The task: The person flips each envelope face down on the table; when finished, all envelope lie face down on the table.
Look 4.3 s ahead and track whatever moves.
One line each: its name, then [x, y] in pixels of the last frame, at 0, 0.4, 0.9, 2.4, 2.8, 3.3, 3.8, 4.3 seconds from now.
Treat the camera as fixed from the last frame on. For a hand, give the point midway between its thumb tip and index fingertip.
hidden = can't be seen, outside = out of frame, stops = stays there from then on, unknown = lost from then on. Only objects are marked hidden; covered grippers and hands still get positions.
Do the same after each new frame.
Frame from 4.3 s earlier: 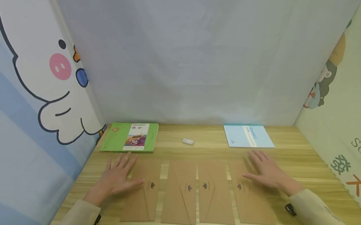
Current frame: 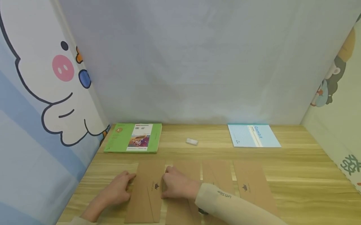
left hand: [132, 180] [133, 180] [133, 180] [134, 174] [135, 171] [136, 169] [139, 168] [143, 167]
right hand: [163, 187] [163, 186] [163, 187] [162, 186] [161, 185] [158, 183] [156, 180] [154, 179]

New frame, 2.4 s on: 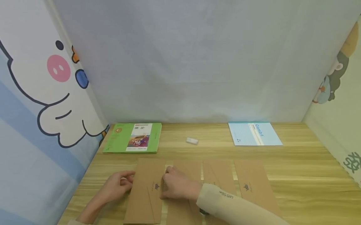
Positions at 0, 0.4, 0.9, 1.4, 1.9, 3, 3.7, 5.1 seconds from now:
left hand: [134, 175] [135, 172] [135, 170] [138, 169] [142, 168] [147, 169] stops
right hand: [163, 187] [161, 185] [158, 183] [156, 181] [154, 179] [150, 175] [148, 176] [145, 174]

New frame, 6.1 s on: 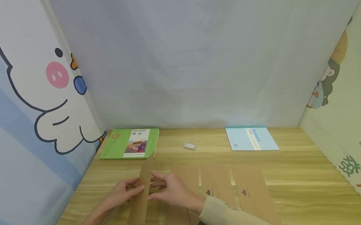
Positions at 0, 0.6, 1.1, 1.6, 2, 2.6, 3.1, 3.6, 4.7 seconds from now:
left hand: [142, 178] [137, 179] [133, 180] [132, 182] [133, 183] [134, 183] [139, 177] [155, 180] [166, 191]
right hand: [148, 180] [152, 183] [154, 187] [154, 191] [155, 191] [155, 191] [157, 188] [171, 188] [192, 189]

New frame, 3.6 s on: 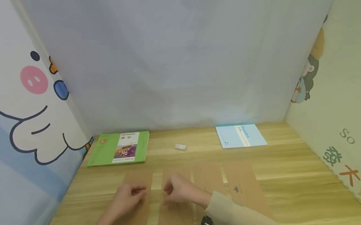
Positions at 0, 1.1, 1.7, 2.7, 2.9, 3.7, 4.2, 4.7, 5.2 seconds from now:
left hand: [147, 184] [158, 195] [161, 193] [160, 197] [160, 197] [160, 191] stops
right hand: [163, 191] [184, 191] [189, 192] stops

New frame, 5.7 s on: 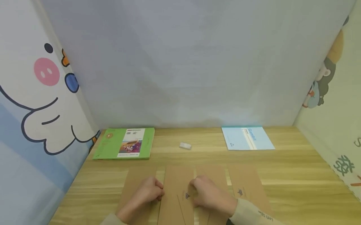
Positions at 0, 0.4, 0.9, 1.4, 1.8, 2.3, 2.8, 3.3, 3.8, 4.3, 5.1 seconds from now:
brown paper envelope: [178, 196] [178, 195] [177, 194] [174, 193] [176, 192] [178, 190] [180, 190] [181, 190] [180, 189] [180, 188] [179, 192]
left hand: [162, 187] [161, 186] [162, 182] [165, 177] [169, 177] [175, 182] [177, 184] [177, 185] [177, 184] [178, 184] [168, 183]
right hand: [190, 190] [189, 191] [187, 190] [177, 188] [176, 189] [178, 188] [178, 186] [180, 183] [181, 182] [181, 181] [190, 181]

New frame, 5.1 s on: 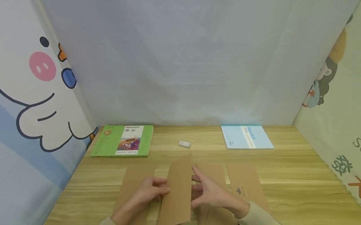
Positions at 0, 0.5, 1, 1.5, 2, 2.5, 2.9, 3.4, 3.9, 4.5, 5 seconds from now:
left hand: [167, 182] [163, 182] [160, 182] [160, 182] [160, 187] [161, 183] [166, 181] [182, 181] [191, 183] [196, 191] [193, 188]
right hand: [189, 179] [189, 182] [187, 182] [186, 190] [186, 192] [185, 190] [189, 185] [200, 184] [210, 185] [218, 184] [217, 188]

